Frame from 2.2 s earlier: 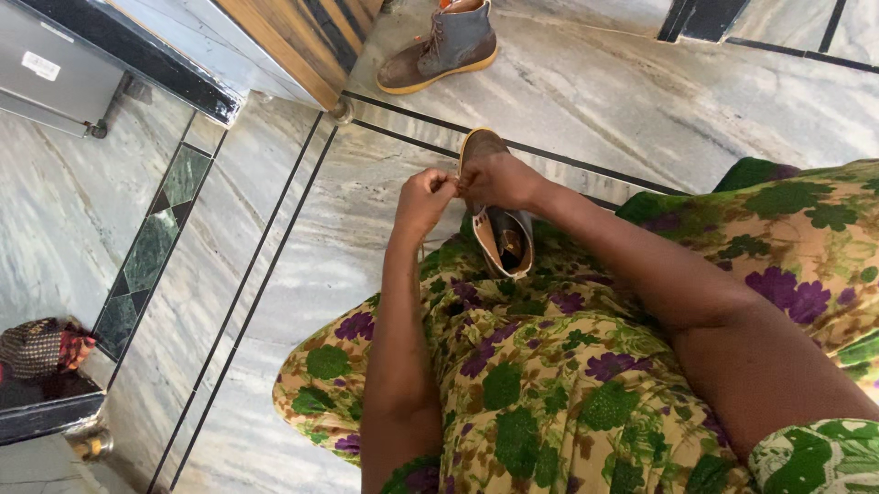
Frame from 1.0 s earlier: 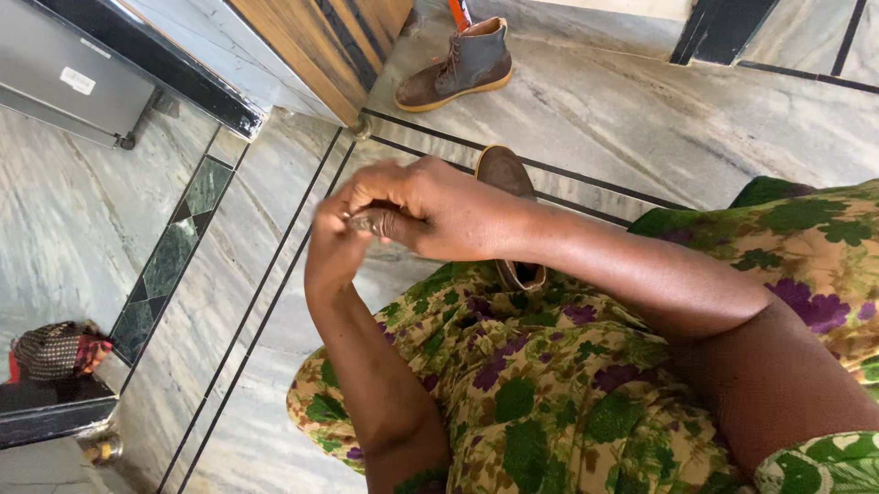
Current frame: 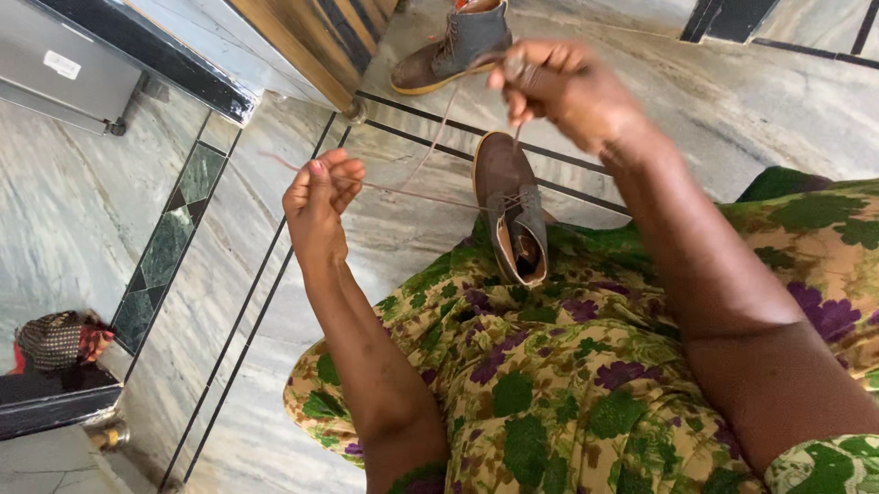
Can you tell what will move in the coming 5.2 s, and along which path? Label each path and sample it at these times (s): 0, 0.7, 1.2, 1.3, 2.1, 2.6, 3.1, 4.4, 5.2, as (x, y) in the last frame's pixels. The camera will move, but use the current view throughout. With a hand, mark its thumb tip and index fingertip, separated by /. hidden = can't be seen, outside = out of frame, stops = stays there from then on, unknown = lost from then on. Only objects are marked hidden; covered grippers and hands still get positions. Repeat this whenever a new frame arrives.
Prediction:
brown shoelace: (439, 199) (504, 205) (489, 210) (453, 224) (448, 225) (486, 206) (528, 201) stops
left hand: (317, 160)/(342, 156) (315, 201)/(330, 202) (395, 146)/(422, 154) (410, 146)/(435, 147) (334, 155)/(346, 145) (460, 152)/(468, 143) (519, 201)/(523, 195) (526, 211)/(526, 206) (529, 209)/(525, 201)
right hand: (510, 66)/(496, 86) outside (448, 155)/(442, 151) (437, 187)/(436, 178) (466, 187)/(459, 174) (538, 217)/(526, 205) (559, 206)/(547, 206) stops

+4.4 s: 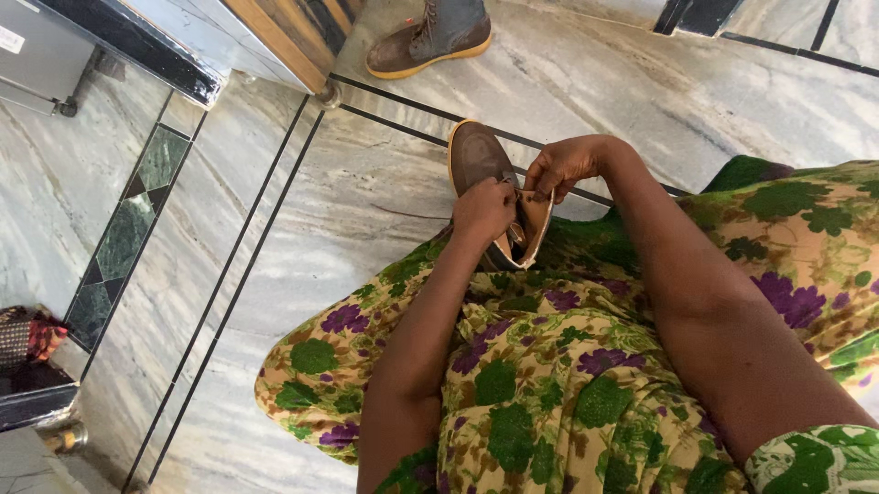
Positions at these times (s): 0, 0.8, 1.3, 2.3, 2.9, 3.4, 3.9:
left hand: (508, 204)/(508, 199) (511, 201)/(507, 193) (510, 199)/(504, 199) (513, 199)/(507, 200) (511, 198)/(511, 200) (488, 169)/(481, 177) (458, 145)/(461, 133)
right hand: (536, 197)/(527, 198) (537, 200)/(527, 198) (532, 196)/(525, 197) (536, 195)/(525, 193) (534, 192)/(523, 193) (532, 145)/(532, 156) (551, 31)/(537, 35)

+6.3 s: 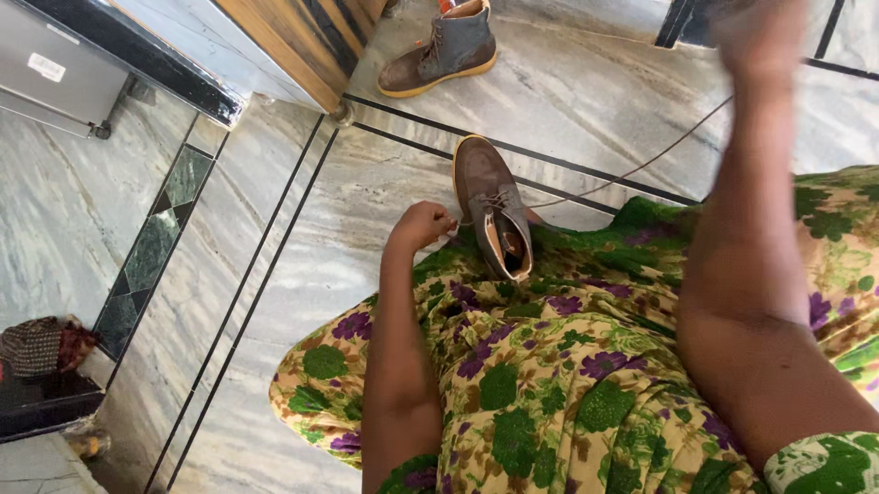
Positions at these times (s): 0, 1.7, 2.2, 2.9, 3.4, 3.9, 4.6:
brown shoelace: (570, 196) (532, 161) (508, 183) (483, 206) (482, 207) (479, 206) (473, 198)
left hand: (453, 219)/(444, 231) (483, 203)/(474, 204) (486, 225)/(476, 225) (485, 232)/(480, 229) stops
right hand: (689, 33)/(708, 12) (575, 74)/(565, 65) unknown

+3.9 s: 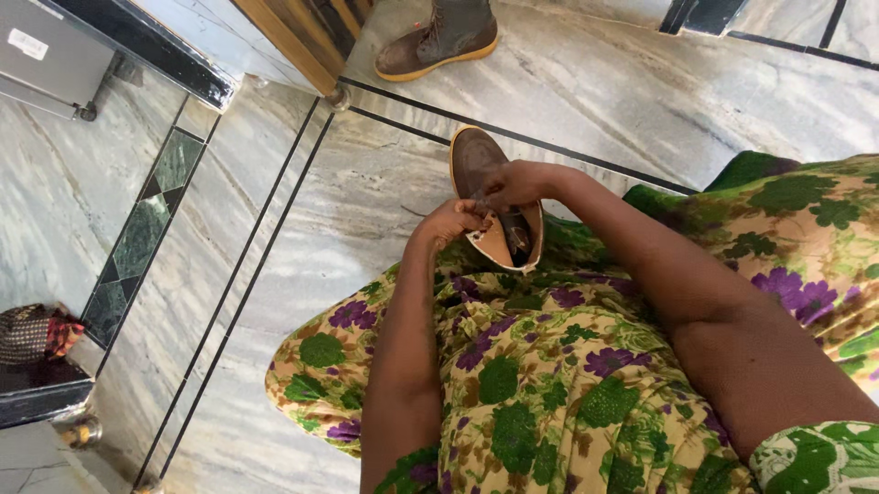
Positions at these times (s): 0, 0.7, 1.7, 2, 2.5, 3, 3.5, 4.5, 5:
left hand: (487, 225)/(488, 220) (487, 222)/(488, 216) (492, 222)/(491, 218) (491, 222)/(490, 218) (491, 222)/(490, 218) (492, 222)/(491, 217) (491, 217)/(491, 214) (466, 202)/(468, 204) (452, 188)/(446, 199)
right hand: (489, 207)/(493, 200) (477, 184)/(470, 187) (497, 206)/(498, 198) (502, 208)/(502, 197) (502, 211)/(502, 203) (506, 209)/(506, 203) (504, 205)/(507, 202) (483, 192)/(482, 189) (450, 132)/(447, 151)

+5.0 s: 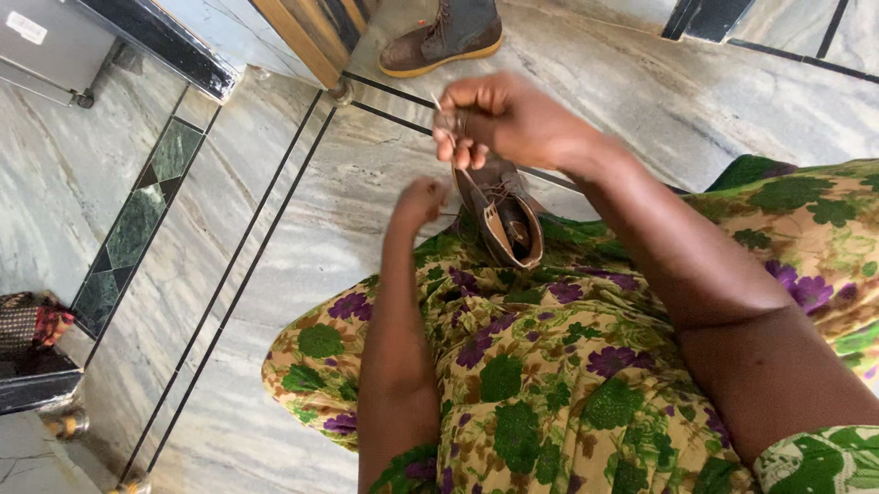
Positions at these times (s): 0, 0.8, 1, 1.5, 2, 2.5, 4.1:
brown shoelace: (471, 181) (480, 204) (429, 157) (453, 177) (434, 178) (412, 185) (514, 188)
left hand: (449, 185)/(443, 196) (448, 188)/(442, 200) (425, 145)/(431, 144) (418, 133)/(429, 140) (356, 127)/(364, 124) (291, 147)/(297, 138) (511, 195)/(511, 196)
right hand: (445, 124)/(442, 143) (449, 115)/(437, 137) (404, 269)/(381, 265) (504, 212)/(510, 195) (527, 192)/(536, 196) (530, 190)/(531, 191) (531, 187)/(525, 190)

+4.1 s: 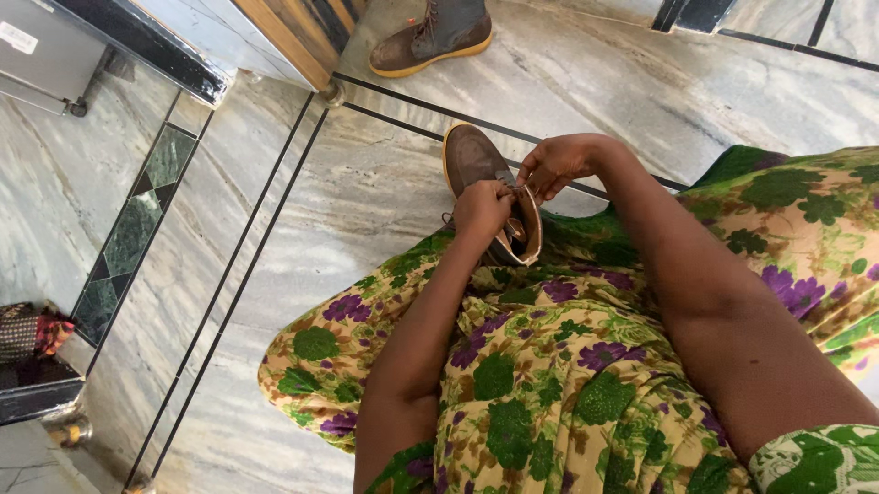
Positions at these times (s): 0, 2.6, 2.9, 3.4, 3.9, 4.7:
brown and grey ankle boot: (496, 185) (493, 197) (504, 222) (494, 196) (490, 204) (489, 204)
brown shoelace: (512, 189) hidden (427, 176) (499, 183) (479, 199) (476, 198)
left hand: (509, 196)/(510, 197) (497, 206)/(471, 222) (492, 216)/(484, 221) (488, 219)/(477, 221) (486, 220)/(467, 221) (479, 208)/(484, 214)

